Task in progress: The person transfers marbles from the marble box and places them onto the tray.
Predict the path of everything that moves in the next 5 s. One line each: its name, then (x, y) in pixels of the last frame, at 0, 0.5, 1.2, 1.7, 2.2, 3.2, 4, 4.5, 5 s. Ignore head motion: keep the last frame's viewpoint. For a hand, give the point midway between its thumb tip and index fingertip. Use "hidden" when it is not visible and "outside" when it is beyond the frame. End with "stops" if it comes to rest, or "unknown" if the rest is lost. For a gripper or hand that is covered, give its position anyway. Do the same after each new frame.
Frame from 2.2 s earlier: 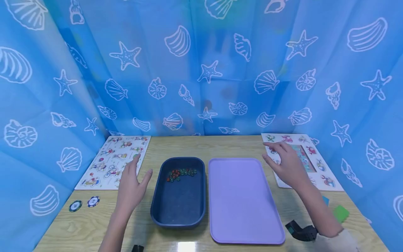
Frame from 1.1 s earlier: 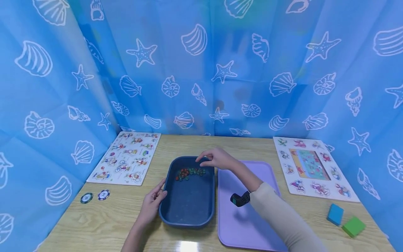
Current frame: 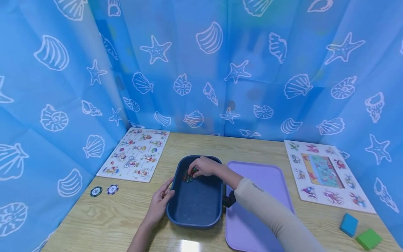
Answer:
dark red glass marble: hidden (190, 172) (245, 168) (283, 183) stops
green glass marble: hidden hidden hidden hidden hidden (194, 176) (245, 174) (264, 183) (285, 193)
right hand: (194, 173) (194, 169) (245, 166) (245, 166) (201, 169) (197, 174) (245, 171) (230, 162) (198, 168)

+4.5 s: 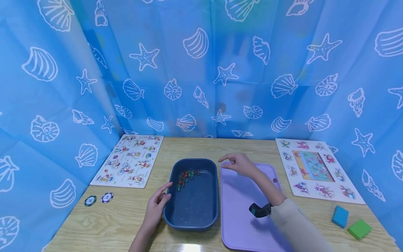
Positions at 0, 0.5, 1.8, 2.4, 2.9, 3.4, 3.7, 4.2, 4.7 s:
green glass marble: (257, 181) (277, 189) stops
green glass marble: hidden hidden (207, 164) (242, 174) (276, 185) stops
right hand: (223, 162) (191, 171) (209, 163) (243, 172) (239, 167) (202, 163) (193, 169) stops

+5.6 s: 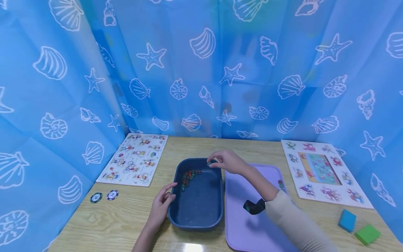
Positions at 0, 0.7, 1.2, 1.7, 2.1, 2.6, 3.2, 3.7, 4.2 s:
green glass marble: (209, 164) (247, 177) (257, 181) stops
green glass marble: hidden hidden hidden hidden hidden hidden (195, 170) (243, 176) (254, 184)
right hand: (212, 162) (245, 175) (219, 163) (196, 167) (195, 171) (195, 173) (201, 169) (241, 174) (242, 173)

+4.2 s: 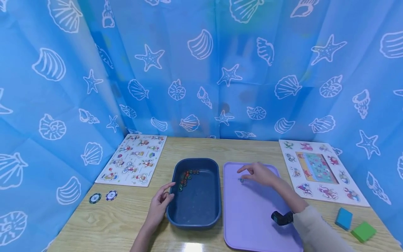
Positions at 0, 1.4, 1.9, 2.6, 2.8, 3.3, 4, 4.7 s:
green glass marble: hidden hidden (184, 175) (186, 164) (199, 154) (244, 173) (252, 179) (252, 179)
right hand: (240, 172) (191, 174) (193, 174) (192, 163) (205, 156) (244, 171) (243, 168) (194, 168)

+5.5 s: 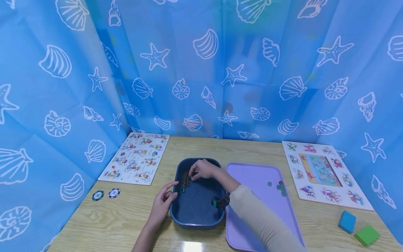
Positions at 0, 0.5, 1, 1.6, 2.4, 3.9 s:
green glass marble: (191, 178) (195, 168) (248, 170) (263, 185) stops
right hand: (194, 176) (198, 167) (242, 170) (247, 178) (192, 178) (191, 180)

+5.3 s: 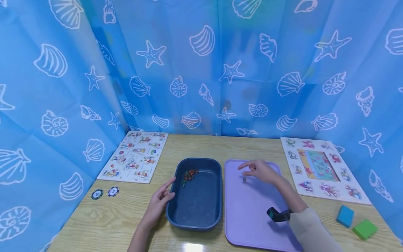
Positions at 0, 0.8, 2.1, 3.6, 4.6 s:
dark red glass marble: hidden hidden (190, 171) (251, 180) (251, 180)
right hand: (241, 169) (190, 168) (195, 168) (228, 162) (191, 170)

